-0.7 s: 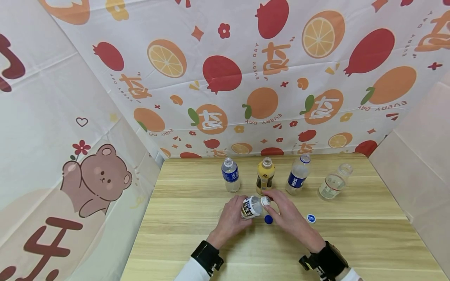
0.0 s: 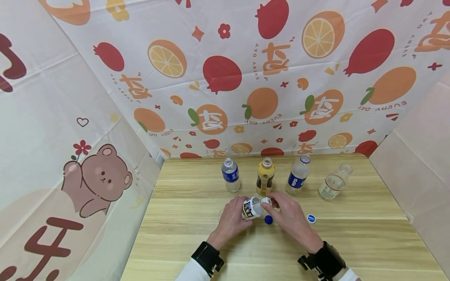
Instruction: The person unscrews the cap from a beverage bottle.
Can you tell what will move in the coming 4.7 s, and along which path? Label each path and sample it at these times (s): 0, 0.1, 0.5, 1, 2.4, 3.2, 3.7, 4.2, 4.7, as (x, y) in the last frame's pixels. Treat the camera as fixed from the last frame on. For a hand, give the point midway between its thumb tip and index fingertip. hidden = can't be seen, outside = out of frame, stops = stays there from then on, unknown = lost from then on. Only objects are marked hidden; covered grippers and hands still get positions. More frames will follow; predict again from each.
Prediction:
clear plastic bottle with black and white label: (246, 209) (246, 209) (245, 208) (246, 208) (232, 205) (229, 204) (229, 203) (227, 202) (220, 197)
white bottle cap with grey mark: (266, 202) (266, 202) (265, 201) (265, 202) (264, 204) (253, 215) stops
left hand: (248, 214) (248, 214) (248, 213) (247, 213) (233, 208) (229, 207) (229, 207) (228, 205) (222, 198)
right hand: (264, 204) (263, 204) (263, 203) (262, 205) (262, 208) (250, 219) (250, 221) (249, 221) (257, 218)

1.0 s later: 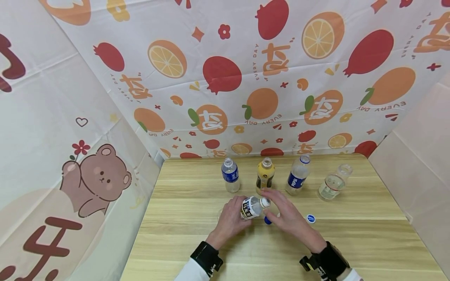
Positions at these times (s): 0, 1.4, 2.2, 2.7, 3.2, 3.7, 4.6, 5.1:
clear plastic bottle with black and white label: (245, 208) (232, 205) (228, 204) (229, 203) (227, 202) (220, 197) (204, 180) (205, 177)
white bottle cap with grey mark: (265, 202) (264, 205) (253, 215) stops
left hand: (247, 213) (232, 209) (229, 207) (229, 207) (227, 205) (221, 198) (203, 181) (204, 178)
right hand: (261, 205) (262, 209) (250, 219) (250, 222) (249, 222) (257, 218) (274, 217) (278, 216)

